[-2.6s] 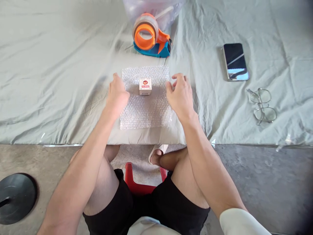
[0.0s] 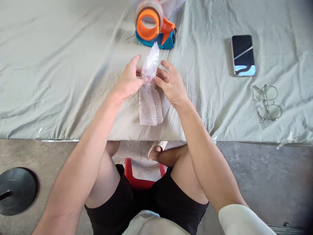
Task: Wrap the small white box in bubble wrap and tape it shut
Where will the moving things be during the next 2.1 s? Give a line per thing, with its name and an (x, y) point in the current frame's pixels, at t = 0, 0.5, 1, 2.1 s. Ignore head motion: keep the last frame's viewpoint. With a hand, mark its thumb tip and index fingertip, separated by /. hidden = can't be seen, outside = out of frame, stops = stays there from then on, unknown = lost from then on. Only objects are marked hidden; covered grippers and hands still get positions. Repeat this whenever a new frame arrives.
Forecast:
bubble wrap sheet: (150, 88) (151, 94) (151, 96) (156, 79)
left hand: (146, 80)/(147, 57) (145, 80)/(152, 72) (133, 85)/(148, 85) (146, 81)/(147, 89)
right hand: (149, 78)/(153, 61) (151, 78)/(148, 67) (158, 90)/(146, 75) (147, 86)/(150, 88)

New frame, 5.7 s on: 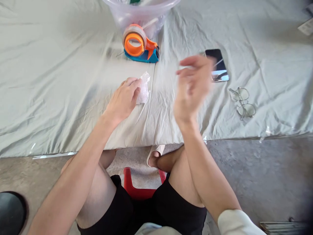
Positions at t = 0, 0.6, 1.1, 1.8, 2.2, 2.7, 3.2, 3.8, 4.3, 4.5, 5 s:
bubble wrap sheet: (142, 89) (140, 92) (142, 96) stops
strip of clear tape: (205, 140) (205, 140) (205, 140) (205, 140) (205, 140) (205, 140) (205, 140) (196, 138) (199, 139) (199, 138) (206, 140)
left hand: (136, 89)/(143, 83) (131, 92)/(135, 83) (139, 106)/(142, 84) (142, 105)/(141, 87) (140, 101)/(142, 85) (138, 105)/(141, 88) (137, 105)/(139, 88) (140, 105)/(141, 88) stops
right hand: (169, 73)/(172, 62) (138, 102)/(136, 86) (141, 104)/(139, 90) (140, 105)/(141, 93) (142, 104)/(141, 93) (145, 105)/(141, 84) (189, 142)/(204, 127) (199, 142)/(193, 142) (197, 142)/(198, 138) (199, 142)/(196, 140) (210, 141)/(203, 142)

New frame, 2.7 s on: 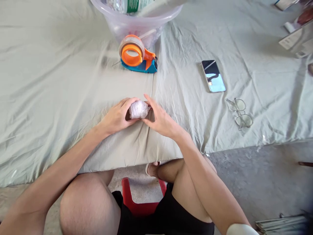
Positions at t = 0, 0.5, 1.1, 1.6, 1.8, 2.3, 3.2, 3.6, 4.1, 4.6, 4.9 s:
bubble wrap sheet: (139, 110) (138, 110) (137, 109) (138, 109) (138, 109) (138, 109) (142, 118) (145, 125) (138, 120) stops
strip of clear tape: (208, 153) (208, 153) (198, 152) (201, 153) (200, 152) (208, 154) (172, 126) (154, 115) (143, 111) (140, 114) (140, 113)
left hand: (136, 118)/(139, 100) (135, 118)/(137, 101) (138, 119)/(139, 101) (137, 118)/(138, 99) (137, 118)/(139, 100) (138, 118)/(139, 99) (139, 130)/(144, 113) (137, 122)/(146, 122) (137, 116)/(136, 106) (140, 121)/(137, 100) (141, 117)/(135, 98)
right hand: (144, 118)/(139, 97) (191, 157)/(207, 143) (200, 156)/(195, 157) (199, 155)/(200, 153) (200, 155)/(198, 154) (212, 156)/(205, 156) (170, 119)/(176, 120) (158, 105)/(152, 104) (146, 105)/(138, 99) (144, 109)/(133, 103) (143, 108)/(137, 110)

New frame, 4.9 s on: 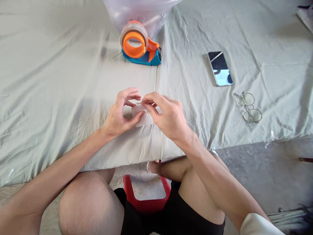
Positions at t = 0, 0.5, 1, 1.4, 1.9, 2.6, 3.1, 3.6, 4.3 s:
bubble wrap sheet: (141, 115) (142, 115) (141, 114) (141, 114) (141, 113) (145, 108) (144, 109) (142, 107) (141, 108)
strip of clear tape: (144, 108) (145, 109) (142, 109) (145, 109) (146, 108) (142, 115) hidden hidden hidden
left hand: (145, 112)/(138, 91) (143, 112)/(141, 96) (141, 111)/(142, 97) (142, 110)/(141, 97) (142, 109)/(142, 98) (140, 102)/(141, 103) (138, 101)/(143, 101) (142, 118)/(144, 91) (146, 119)/(142, 98)
right hand: (147, 102)/(141, 104) (148, 105)/(142, 108) (145, 104)/(140, 109) (145, 106)/(146, 109) (153, 107)/(146, 105) (150, 115)/(138, 119) (145, 115)/(137, 110) (150, 116)/(139, 108) (141, 111)/(137, 100)

